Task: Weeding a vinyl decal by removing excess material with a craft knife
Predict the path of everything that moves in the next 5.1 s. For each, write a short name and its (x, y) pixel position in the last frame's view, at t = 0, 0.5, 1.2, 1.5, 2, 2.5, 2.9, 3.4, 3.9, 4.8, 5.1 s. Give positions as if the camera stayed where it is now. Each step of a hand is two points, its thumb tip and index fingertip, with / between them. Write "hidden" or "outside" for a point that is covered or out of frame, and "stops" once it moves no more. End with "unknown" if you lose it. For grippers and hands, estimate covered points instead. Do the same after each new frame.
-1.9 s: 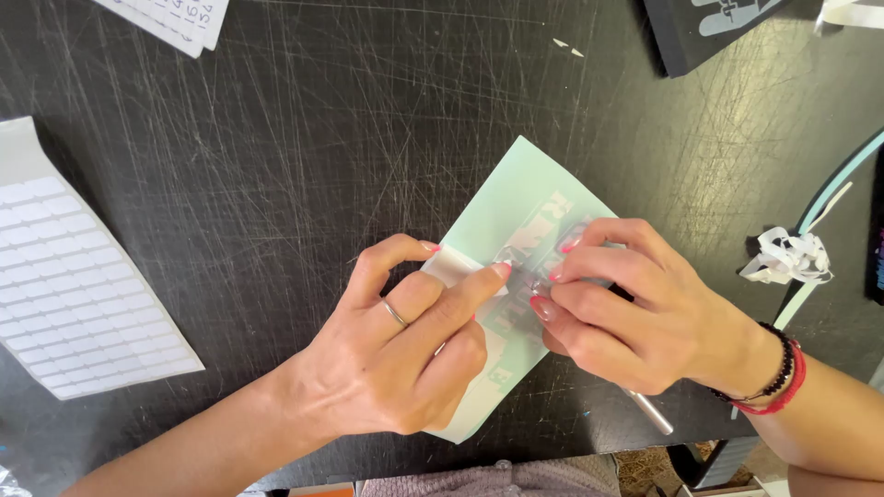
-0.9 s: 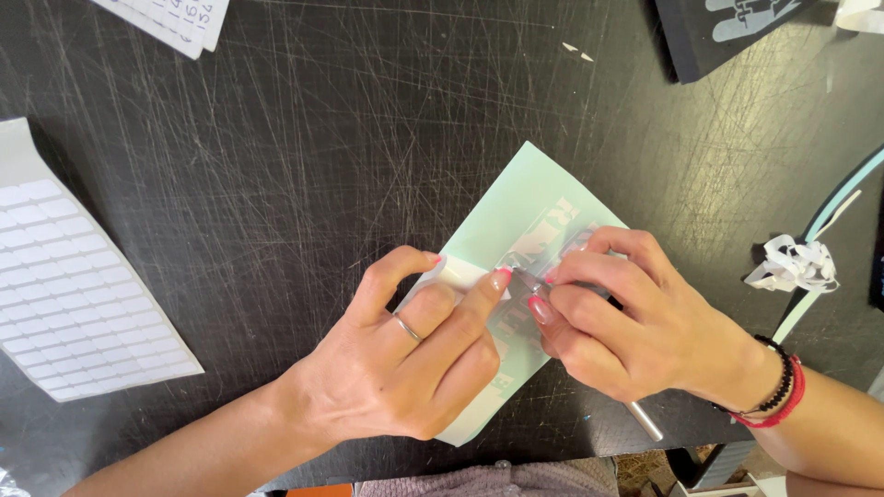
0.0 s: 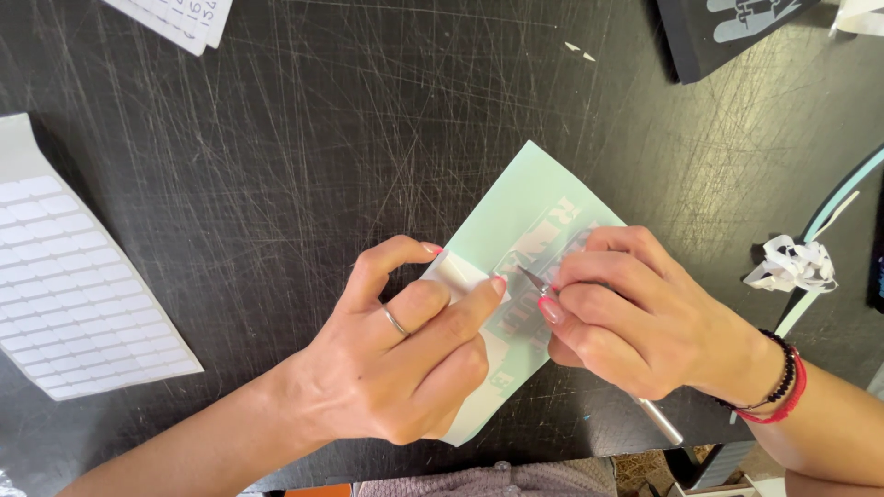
silver craft knife: (599, 355) (608, 342) (610, 322) (620, 318) (617, 319) (608, 350) (607, 348) (614, 344) (630, 327) (619, 305) (617, 308)
mint green decal sheet: (514, 287) (512, 291) (519, 278) (524, 278) (535, 283) (537, 287) (535, 282) (540, 279) (539, 276) (539, 290) (538, 293)
white excess vinyl: (464, 279) (460, 282) (460, 286) (470, 285) (476, 280) (477, 285) (475, 282) (475, 277) (484, 279) (487, 295) (487, 299)
left hand: (470, 333)/(446, 359) (469, 331)/(444, 357) (463, 343)/(429, 378) (469, 346)/(434, 375) (477, 336)/(449, 360) (479, 341)/(456, 355) (472, 341)/(453, 355) (464, 337)/(443, 371) (492, 347)/(485, 348) (496, 357)/(460, 383) (498, 358)/(461, 387)
right hand: (549, 311)/(572, 320) (560, 322)/(557, 317) (584, 274)/(548, 253) (594, 262)/(554, 249) (546, 271)/(564, 271) (538, 282)/(586, 338) (542, 279)/(592, 333) (539, 289)/(601, 336) (537, 302)/(598, 331) (546, 278)/(615, 322) (546, 282)/(611, 319)

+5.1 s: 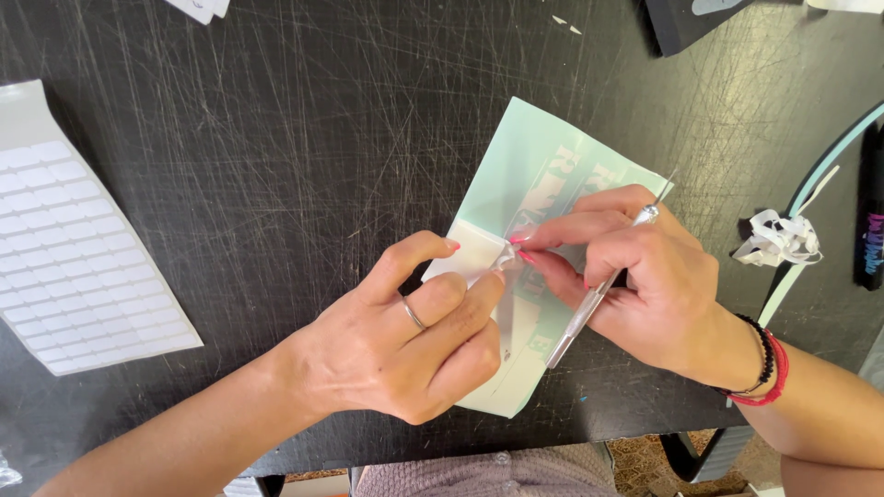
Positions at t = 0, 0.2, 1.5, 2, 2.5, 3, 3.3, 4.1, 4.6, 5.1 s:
silver craft knife: (610, 272) (615, 270) (614, 266) (592, 303) (595, 315) (604, 311) (617, 308) (598, 303) (699, 293) (707, 312)
white excess vinyl: (483, 257) (483, 257) (480, 258) (477, 260) (476, 262) (478, 260) (479, 260) (473, 258) (481, 268) (487, 280)
left hand: (495, 312)/(459, 344) (494, 313)/(462, 339) (494, 332)/(477, 333) (497, 319)/(469, 336) (499, 319)/(477, 326) (496, 309)/(475, 327) (498, 294)/(470, 331) (497, 336)/(478, 330) (500, 344)/(489, 328) (511, 386)/(508, 364)
right hand: (541, 251)/(605, 283) (547, 251)/(607, 278) (549, 244)/(616, 282) (546, 253)/(596, 296) (548, 250)/(587, 300) (550, 257)/(589, 301) (569, 242)/(599, 294) (609, 272)/(585, 308) (593, 261)/(685, 307) (633, 270)/(610, 246)

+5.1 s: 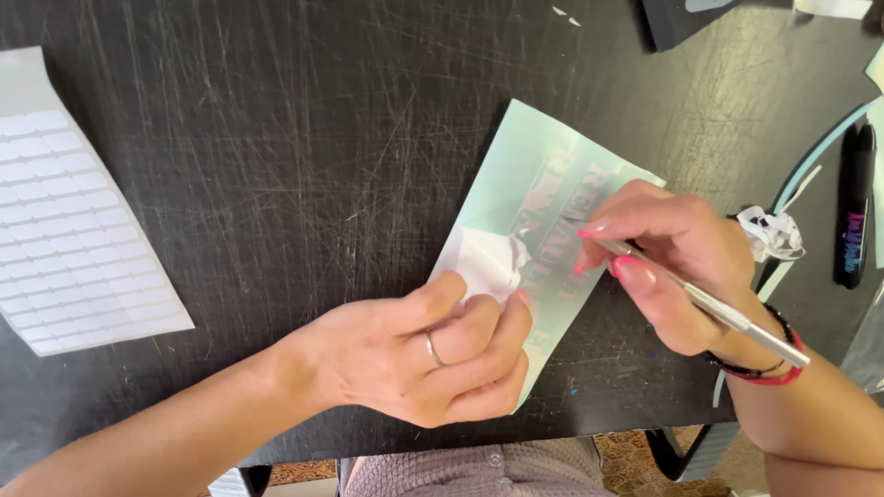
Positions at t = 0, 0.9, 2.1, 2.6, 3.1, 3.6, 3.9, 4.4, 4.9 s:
silver craft knife: (698, 297) (662, 323) (656, 338) (645, 337) (651, 333) (645, 334) (640, 334) (636, 333) (654, 329)
mint green decal sheet: (528, 255) (554, 263) stops
white excess vinyl: (486, 264) (504, 269) (505, 267) (505, 265) (507, 262) (506, 263) (506, 263) (501, 270) (499, 267)
left hand: (508, 366)/(505, 347) (527, 319)/(517, 341) (527, 326)/(516, 338) (527, 327)/(515, 337) (527, 326)/(520, 330) (520, 297)/(518, 329) (523, 306)/(515, 327) (514, 340)/(509, 343) (508, 330)/(501, 329)
right hand: (628, 257)/(606, 234) (574, 289)/(607, 297) (574, 289)/(611, 302) (569, 280)/(615, 298) (577, 287)/(610, 296) (572, 279)/(609, 292) (572, 277)/(608, 294) (569, 280)/(609, 297) (579, 286)/(596, 284)

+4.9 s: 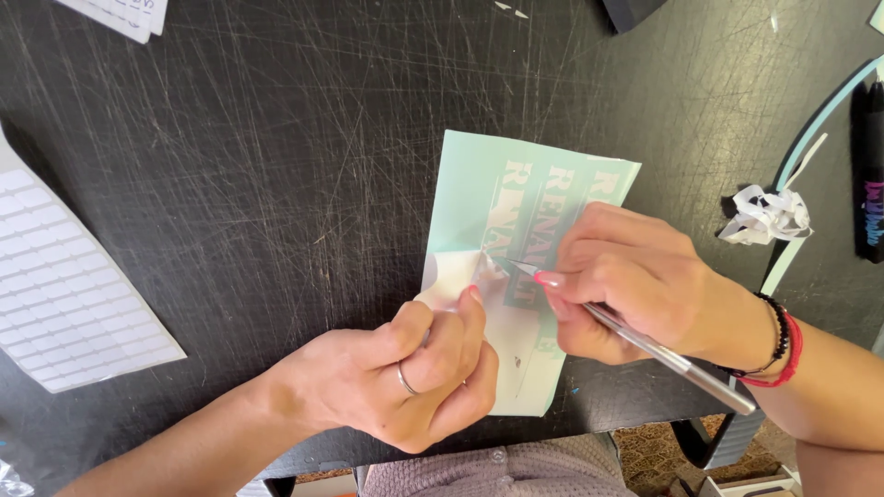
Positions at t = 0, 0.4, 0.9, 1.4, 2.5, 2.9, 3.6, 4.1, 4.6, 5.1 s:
silver craft knife: (628, 334) (603, 328) (600, 328) (596, 331) (626, 338) (625, 339) (625, 336) (599, 334) stops
white excess vinyl: (464, 279) (460, 280) (465, 289) stops
left hand: (476, 344)/(471, 343) (477, 361)/(472, 342) (463, 345)/(482, 366) (511, 376)/(507, 364) (506, 360)/(504, 360) (509, 363)/(506, 361) (493, 361)/(480, 368) (497, 369)/(489, 375) (498, 356)/(493, 365) (499, 352)/(495, 363)
right hand: (550, 292)/(566, 290) (529, 295)/(550, 285) (529, 289)/(557, 288) (525, 284)/(559, 291) (542, 300)/(563, 300) (540, 299)/(567, 301) (545, 307)/(566, 300) (527, 286)/(565, 294) (523, 295)/(556, 297) (525, 293)/(562, 300)

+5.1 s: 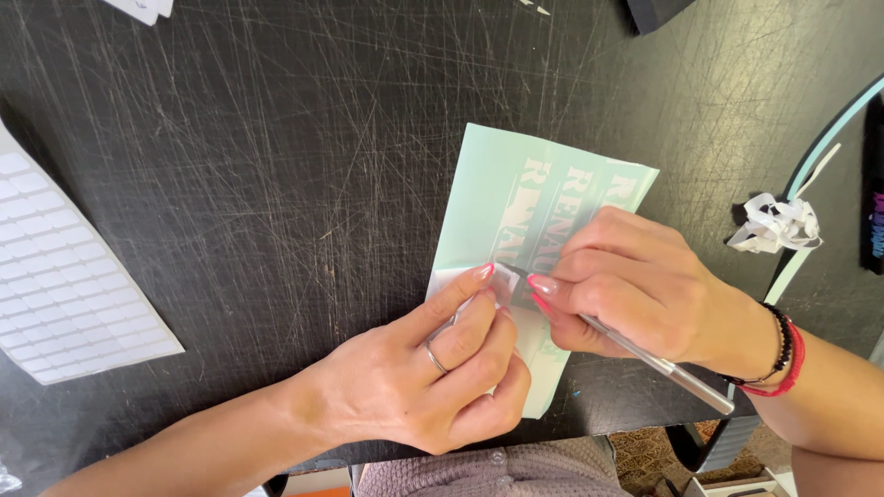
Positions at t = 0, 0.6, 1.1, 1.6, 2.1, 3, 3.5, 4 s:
silver craft knife: (615, 335) (604, 332) (636, 340) (628, 341) (628, 334) (651, 339) (652, 338) (645, 331)
white excess vinyl: (485, 289) (484, 295) (484, 293) (485, 293) (484, 296) (480, 306) (483, 301) (483, 292)
left hand: (513, 352)/(507, 364) (524, 380)/(517, 377) (516, 370)/(511, 373) (512, 365)/(504, 370) (511, 381)/(501, 381) (501, 383)/(493, 385) (504, 376)/(492, 381) (501, 371)/(492, 373)
right hand: (538, 293)/(575, 302) (533, 290)/(576, 299) (555, 297)/(582, 298) (548, 300)/(589, 304) (544, 285)/(575, 292) (557, 315)/(593, 319) (556, 308)/(587, 314) (553, 301)/(590, 302)

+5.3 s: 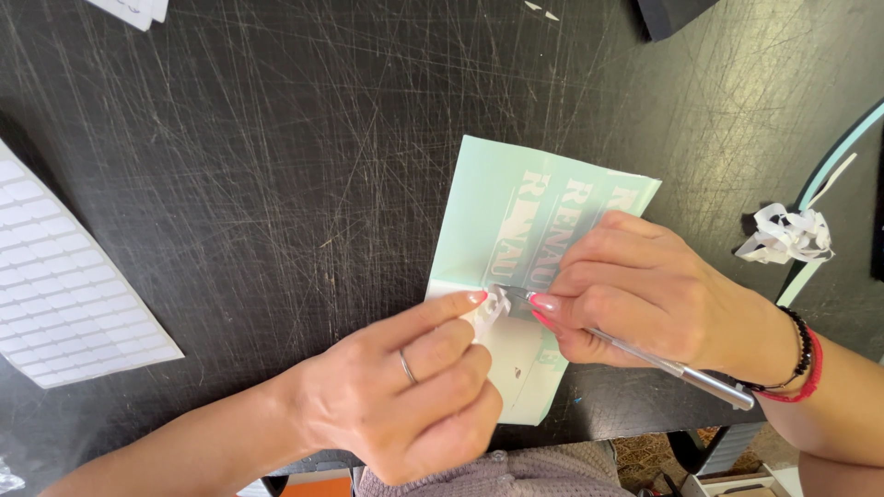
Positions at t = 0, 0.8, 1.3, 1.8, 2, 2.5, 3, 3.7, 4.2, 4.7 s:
silver craft knife: (624, 345) (635, 350) (640, 355) (633, 355) (648, 350) (632, 306) (670, 287) (569, 229) stops
mint green decal sheet: (525, 276) (522, 280) (522, 281) (520, 280) (521, 278) (521, 288) (515, 298) (510, 299) stops
white excess vinyl: (482, 306) (480, 309) (481, 309) (480, 309) (481, 307) (479, 317) (477, 326) (472, 328) (462, 336) (463, 338)
left hand: (489, 399)/(479, 394) (496, 387)/(481, 397) (493, 383)/(477, 390) (461, 382)/(466, 385) (495, 377)/(472, 388) (501, 398)/(495, 393) (498, 403)/(490, 399) (495, 413)/(485, 400) (486, 424)/(492, 411) (489, 443)/(489, 430)
right hand: (537, 304)/(587, 317) (548, 314)/(591, 319) (551, 317)/(591, 320) (546, 310)/(594, 323) (560, 323)/(578, 321) (555, 286)/(539, 273) (591, 265)/(577, 258) (472, 294)/(541, 192) (469, 288)/(539, 199) (470, 290)/(539, 199)

